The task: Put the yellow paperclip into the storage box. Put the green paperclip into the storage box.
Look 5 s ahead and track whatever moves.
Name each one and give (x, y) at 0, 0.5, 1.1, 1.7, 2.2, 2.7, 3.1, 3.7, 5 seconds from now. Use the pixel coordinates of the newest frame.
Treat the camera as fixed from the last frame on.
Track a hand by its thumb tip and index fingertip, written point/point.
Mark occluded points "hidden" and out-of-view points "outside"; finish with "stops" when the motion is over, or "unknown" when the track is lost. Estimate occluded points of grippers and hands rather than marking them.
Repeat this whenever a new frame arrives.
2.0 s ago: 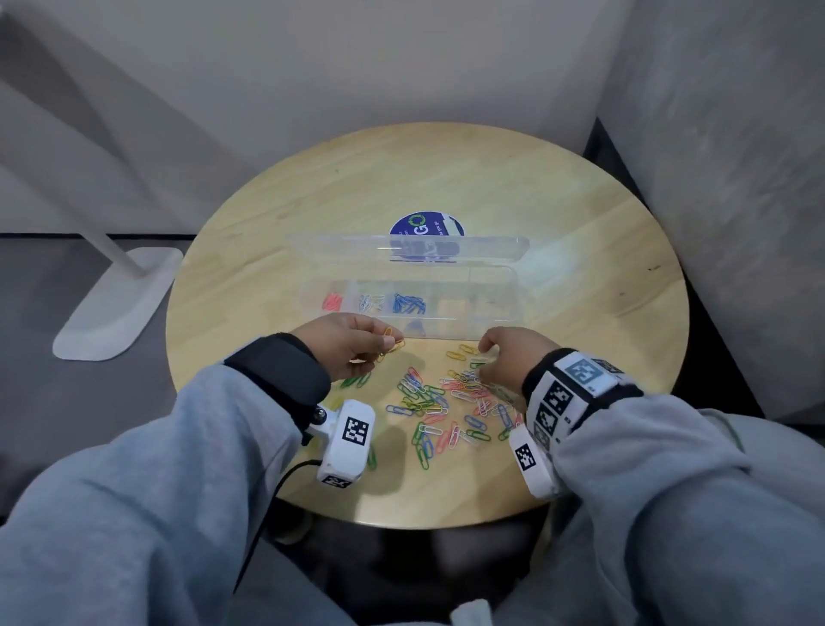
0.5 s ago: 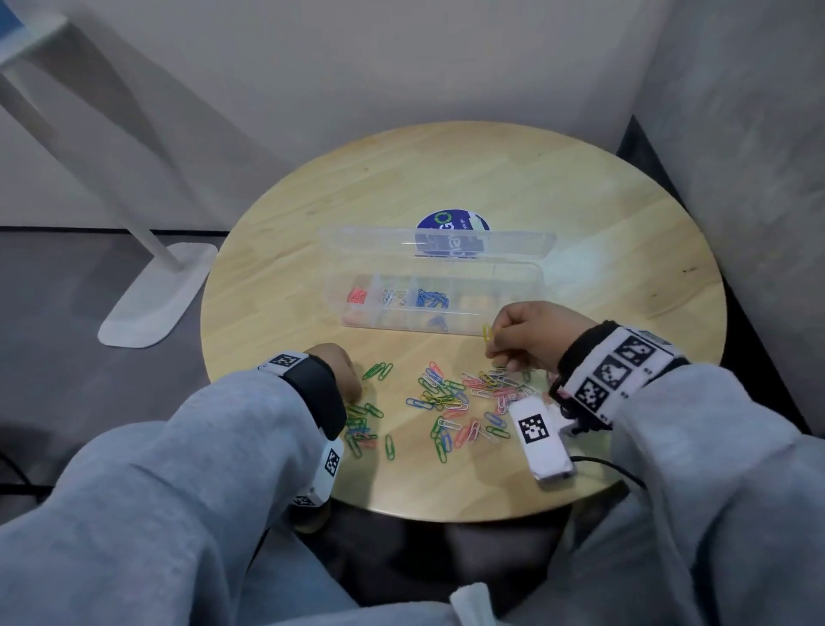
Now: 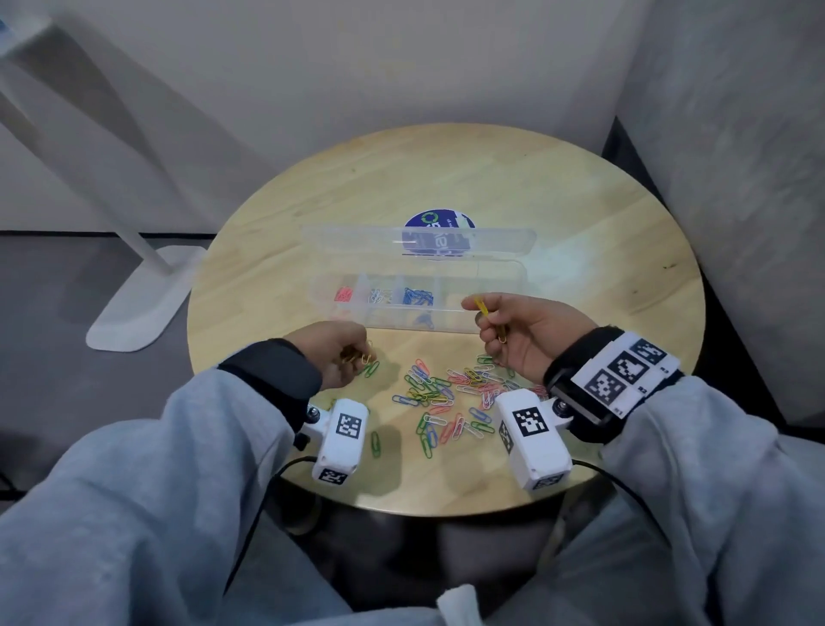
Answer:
bunch of yellow paperclips: (357, 354) hidden hidden hidden (417, 347) (413, 333) (428, 284) (462, 297) hidden
bunch of yellow paperclips: (491, 320) hidden hidden (477, 347) (475, 346) (492, 312) (463, 298) (463, 298) hidden
left hand: (358, 350)/(358, 351) (403, 350)/(396, 355) (416, 395)/(423, 389) (416, 368)/(414, 371) (418, 341)/(435, 336) (403, 326)/(435, 313) (415, 294)/(436, 268) (438, 291)/(462, 270) (447, 392)/(450, 384)
right hand: (487, 321)/(468, 305) (478, 365)/(488, 365) (477, 377)/(479, 378) (463, 347)/(471, 340) (462, 331)/(449, 340) (503, 315)/(470, 305) (480, 292)/(466, 264) (508, 317)/(501, 325) (539, 371)/(526, 368)

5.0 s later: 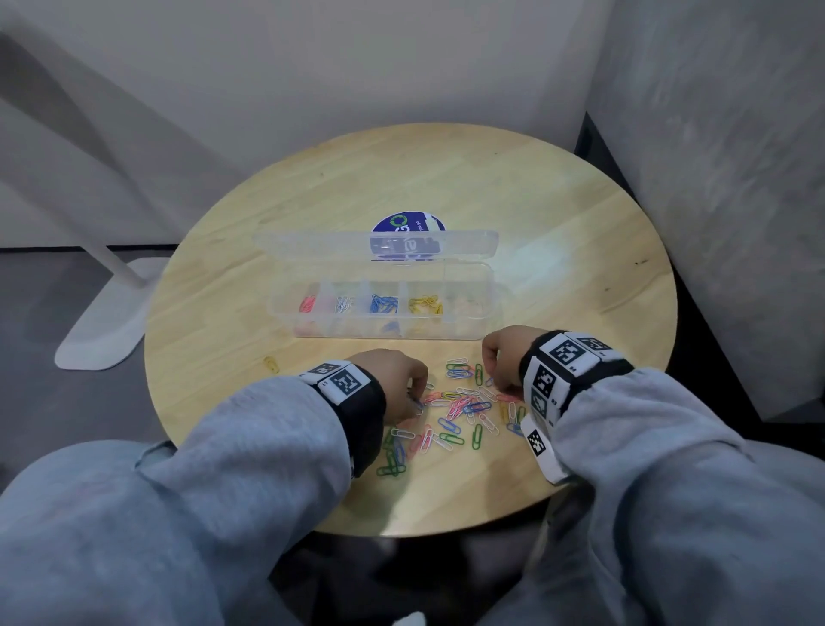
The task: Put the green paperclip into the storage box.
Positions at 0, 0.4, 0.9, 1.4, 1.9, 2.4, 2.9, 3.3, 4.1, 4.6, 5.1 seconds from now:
left hand: (415, 403)/(419, 394) (415, 393)/(420, 388) (409, 395)/(409, 396) (417, 382)/(447, 389) (461, 408)/(470, 408) (474, 407)/(473, 404) (414, 356)/(427, 338) (446, 420)/(466, 420) (429, 390)/(428, 389) (435, 416)/(445, 412) (436, 424)/(437, 412)
right hand: (509, 377)/(496, 374) (496, 377)/(495, 372) (504, 358)/(495, 365) (530, 427)/(536, 421) (521, 423)/(531, 426) (537, 376)/(544, 373) (533, 349)/(525, 351) (541, 380)/(506, 379) (505, 367)/(516, 363) (502, 358)/(505, 360) (462, 372)/(475, 367)

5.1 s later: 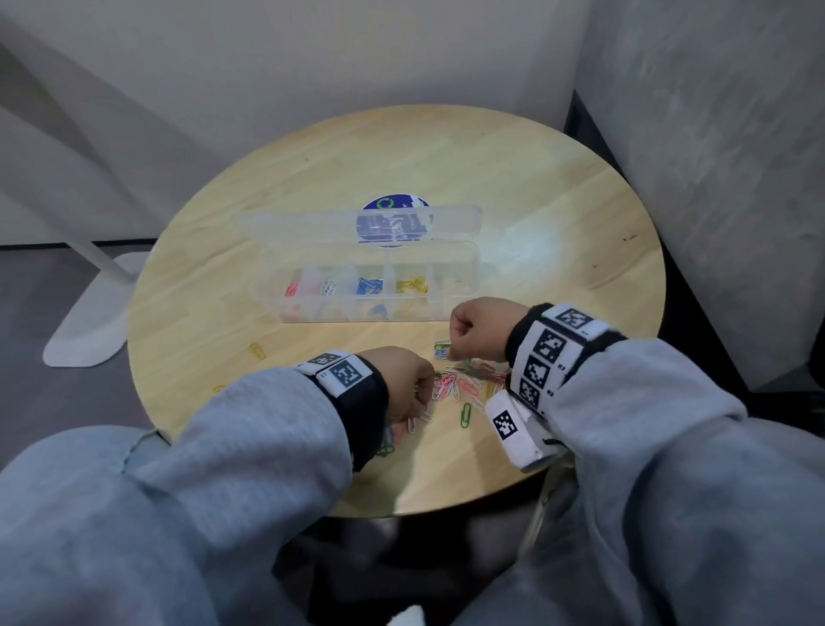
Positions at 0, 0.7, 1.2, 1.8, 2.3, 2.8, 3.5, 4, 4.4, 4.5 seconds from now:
bunch of blue paperclips: hidden (377, 346) (338, 329) (346, 330) (352, 330) (354, 260) hidden hidden hidden hidden
bunch of blue paperclips: hidden hidden (471, 341) (462, 332) (426, 328) (370, 287) stops
left hand: (424, 404)/(426, 393) (407, 365)/(395, 365) (356, 320)/(345, 308) (378, 364)/(378, 354) (354, 331)/(345, 334) (351, 260)/(349, 261) (394, 349)/(400, 345) (394, 368)/(400, 365) (391, 364)/(396, 366) (390, 358)/(392, 358)
right hand: (449, 351)/(461, 345) (452, 355)/(465, 359) (456, 335)/(446, 333) (449, 324)/(434, 332) (429, 331)/(406, 327) (387, 270)/(378, 240) (480, 340)/(468, 346) (483, 352)/(465, 354) (474, 350)/(470, 350) (465, 336)/(455, 339)

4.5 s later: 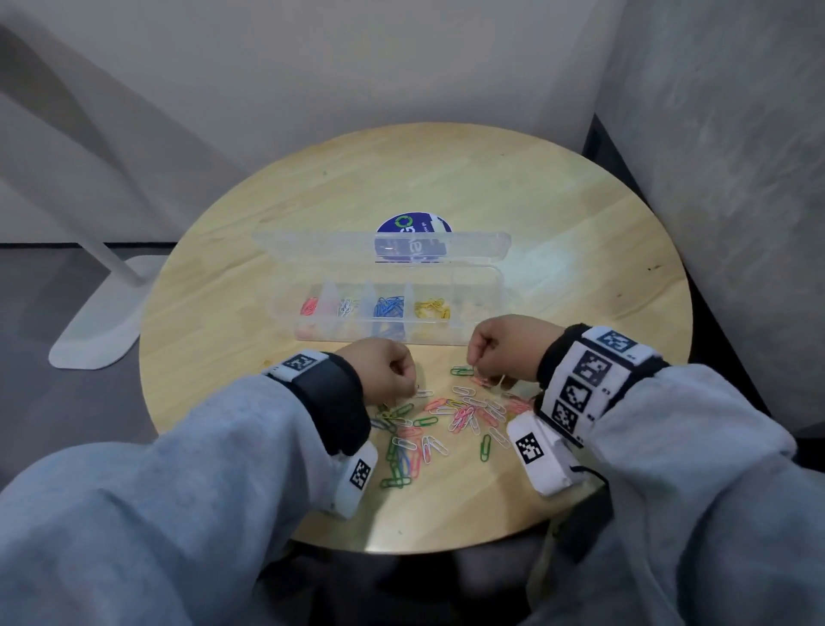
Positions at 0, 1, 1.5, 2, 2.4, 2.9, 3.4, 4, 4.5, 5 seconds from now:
left hand: (408, 383)/(411, 385) (401, 406)/(402, 409) (361, 360)/(379, 355) (379, 389)/(372, 386) (385, 436)/(379, 404) (391, 429)/(377, 409) (391, 426)/(380, 419) (378, 401)/(371, 399) (361, 385)/(366, 395) (375, 425)/(373, 422)
right hand: (486, 365)/(477, 368) (486, 365)/(481, 374) (512, 373)/(490, 365) (494, 367)/(498, 367) (513, 377)/(510, 374) (506, 407)/(500, 414) (527, 415)/(505, 414) (510, 393)/(510, 391) (497, 386)/(496, 388) (517, 407)/(509, 406)

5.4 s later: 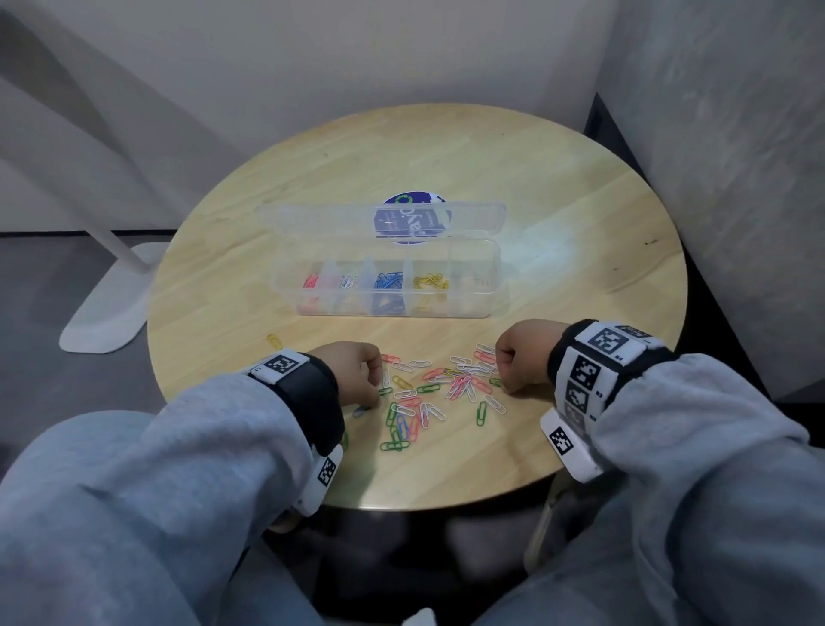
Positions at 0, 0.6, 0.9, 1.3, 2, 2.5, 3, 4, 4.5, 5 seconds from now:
bunch of green paperclips: hidden hidden hidden hidden hidden (390, 394) (385, 390) (376, 380) (414, 316) (468, 282)
bunch of green paperclips: hidden (514, 369) hidden hidden hidden (447, 358) (449, 344) (454, 316) (476, 265) (472, 284)
left hand: (371, 401)/(376, 385) (370, 373)/(366, 374) (375, 379)/(377, 364) (397, 456)/(381, 414) (401, 424)/(394, 412) (374, 410)/(374, 403) (382, 350)/(366, 356) (401, 408)/(387, 402) (417, 325)/(403, 323) (477, 256)/(478, 244)
right hand: (512, 378)/(511, 376) (497, 364)/(490, 377) (493, 400)/(483, 396) (487, 414)/(476, 408) (481, 390)/(471, 393) (459, 362)/(453, 358) (428, 374)/(432, 367) (456, 328)/(468, 319) (479, 261)/(464, 243) (528, 272)/(508, 271)

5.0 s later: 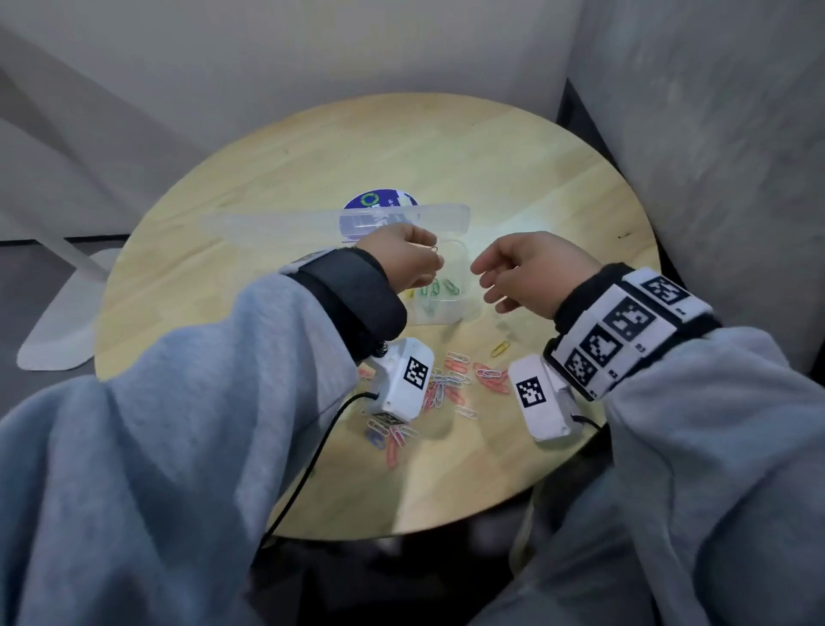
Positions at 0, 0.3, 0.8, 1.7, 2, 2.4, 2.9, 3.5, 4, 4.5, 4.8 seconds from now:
yellow paperclip: (196, 401) (196, 401) (196, 401) (196, 401) (196, 401) (196, 401) (186, 382) (173, 356) hidden hidden hidden
left hand: (442, 261)/(442, 247) (436, 268)/(445, 238) (414, 379)/(413, 372) (372, 371)/(377, 348) (226, 330)/(233, 330) (180, 345)/(176, 356) (191, 408)/(191, 410) (181, 342)/(174, 347) (207, 372)/(224, 361) (223, 394)/(203, 392) (216, 397)/(213, 400)
right hand: (495, 277)/(472, 277) (516, 300)/(495, 301) (515, 352)/(501, 353) (456, 341)/(443, 329) (440, 353)/(410, 363) (373, 369)/(372, 376) (376, 389)/(373, 397) (337, 368)/(322, 359) (248, 423)/(247, 411) (281, 411)/(281, 408) (305, 410)/(305, 410)

